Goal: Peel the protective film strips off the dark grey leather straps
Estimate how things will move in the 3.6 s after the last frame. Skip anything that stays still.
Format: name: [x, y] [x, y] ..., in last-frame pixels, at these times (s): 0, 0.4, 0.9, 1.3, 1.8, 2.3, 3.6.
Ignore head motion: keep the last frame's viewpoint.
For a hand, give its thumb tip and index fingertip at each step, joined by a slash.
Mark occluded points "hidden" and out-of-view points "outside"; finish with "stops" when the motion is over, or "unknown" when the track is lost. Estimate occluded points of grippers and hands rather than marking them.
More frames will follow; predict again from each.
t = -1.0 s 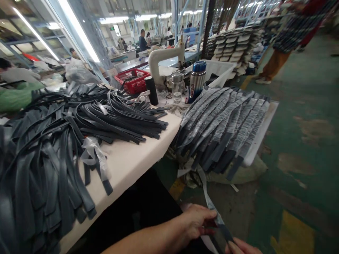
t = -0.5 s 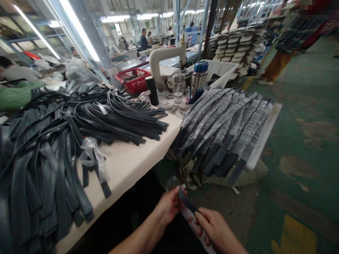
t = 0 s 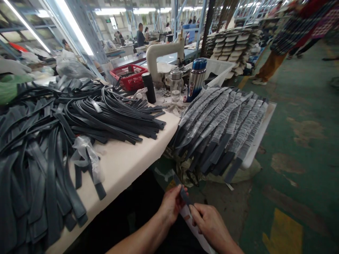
dark grey leather strap: [188, 202] [189, 202] [187, 197] [185, 195] [187, 207] [191, 206] [192, 223]
translucent protective film strip: [192, 225] [193, 225] [197, 228] [198, 229] [193, 226] [199, 232] [198, 225]
left hand: [180, 185]/[182, 187] [183, 186]/[186, 188] [182, 185]/[184, 188] [181, 184]/[183, 186] [174, 180]/[177, 181] [181, 185]/[184, 188] [185, 188]/[188, 188]
right hand: [189, 203]/[193, 221] [190, 203]/[192, 219] [186, 196]/[185, 209] [185, 197]/[184, 209] [190, 206]/[190, 221] [193, 192]/[185, 194] unknown

